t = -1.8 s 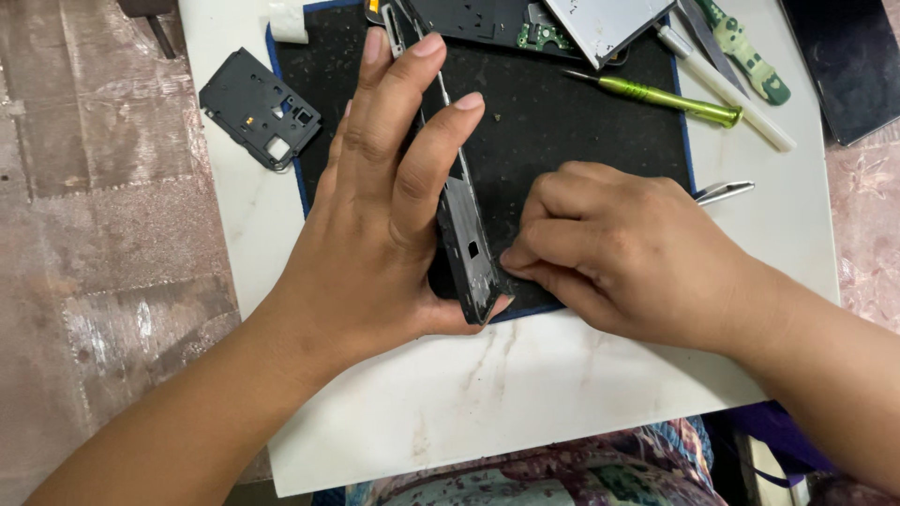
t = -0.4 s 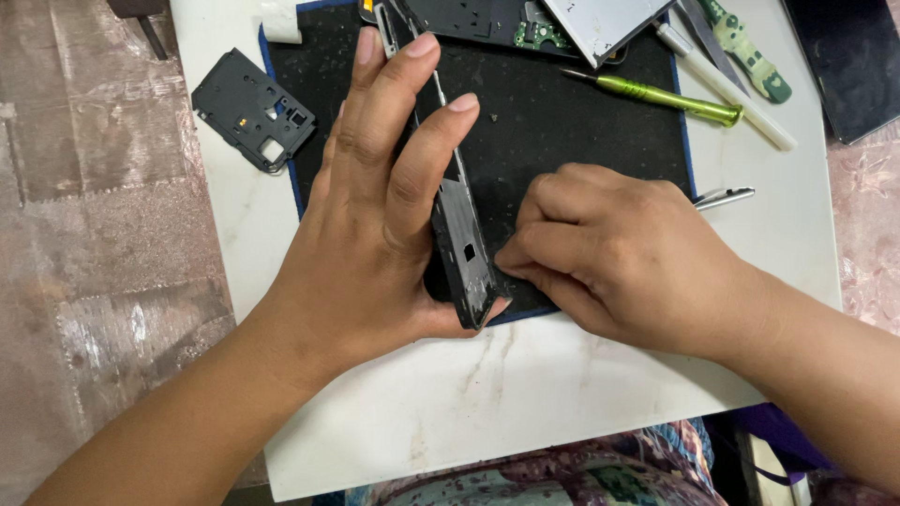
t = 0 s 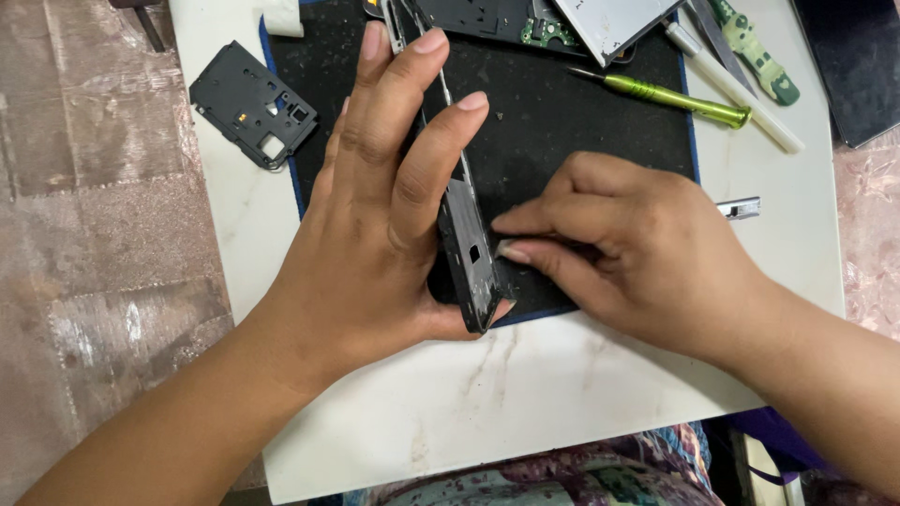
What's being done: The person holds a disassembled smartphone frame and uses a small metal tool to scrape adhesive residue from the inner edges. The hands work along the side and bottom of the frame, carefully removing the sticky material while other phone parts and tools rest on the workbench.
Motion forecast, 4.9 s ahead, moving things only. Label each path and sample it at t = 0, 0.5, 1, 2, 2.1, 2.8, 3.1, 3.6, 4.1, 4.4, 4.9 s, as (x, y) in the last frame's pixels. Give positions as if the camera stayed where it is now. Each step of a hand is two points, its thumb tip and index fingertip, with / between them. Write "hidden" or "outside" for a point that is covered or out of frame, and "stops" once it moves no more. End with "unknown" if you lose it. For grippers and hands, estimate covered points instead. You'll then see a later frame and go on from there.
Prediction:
small metal scraping tool: (728, 209) (727, 208) (724, 203) (754, 248) (748, 238) (729, 236) stops
right hand: (519, 259)/(511, 230) (517, 259)/(522, 245) (519, 268)/(528, 254) (551, 251)/(545, 225) (554, 272)/(533, 249) (555, 275)/(526, 261) (559, 271)/(530, 257) (563, 283)/(523, 267) (560, 279)/(527, 266) (562, 286)/(525, 274) (563, 286)/(529, 274)

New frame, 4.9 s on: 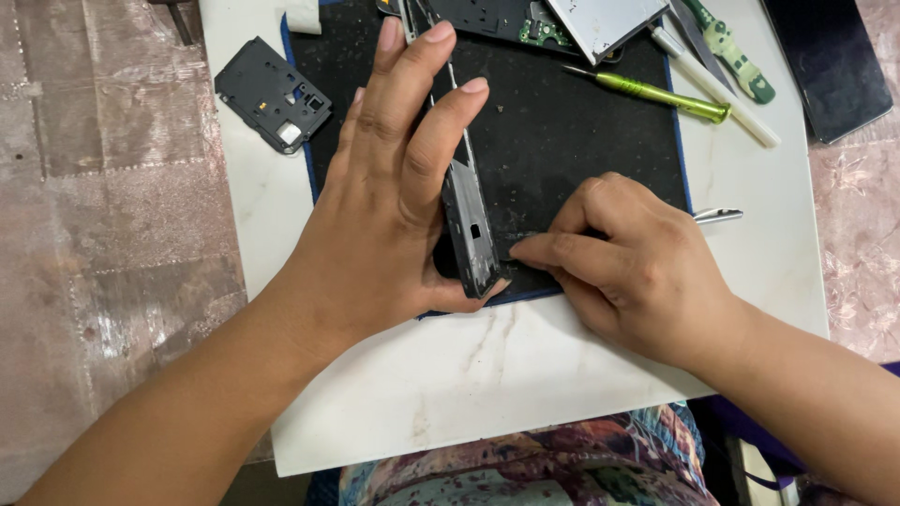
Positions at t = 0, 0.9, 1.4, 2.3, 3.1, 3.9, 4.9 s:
left hand: (517, 282)/(474, 97) (516, 281)/(473, 100) (513, 272)/(465, 99) (505, 257)/(456, 100) (511, 257)/(456, 95) (508, 257)/(456, 101) (517, 287)/(475, 72)

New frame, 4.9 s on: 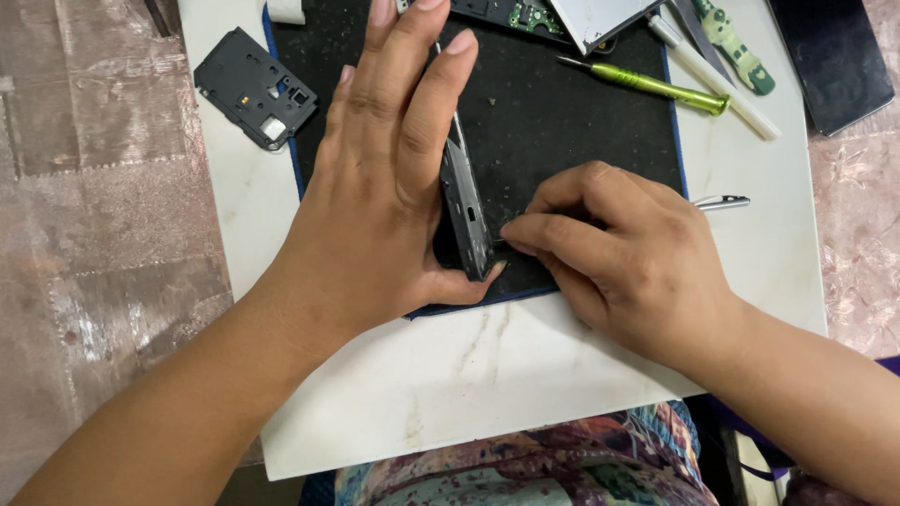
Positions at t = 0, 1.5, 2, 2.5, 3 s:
smartphone frame: (453, 143) (458, 133) (470, 127) (441, 113) (411, 171)
small metal scraping tool: (709, 204) (714, 205) (714, 215) (753, 238) (670, 245)
left hand: (514, 281)/(468, 56) (520, 329)/(480, 52) (495, 260)/(438, 21) (436, 187)/(415, 52) (484, 329)/(452, 86)
right hand: (538, 250)/(516, 236) (526, 257)/(520, 220) (511, 282)/(531, 251) (523, 283)/(534, 282) (609, 234)/(593, 213)

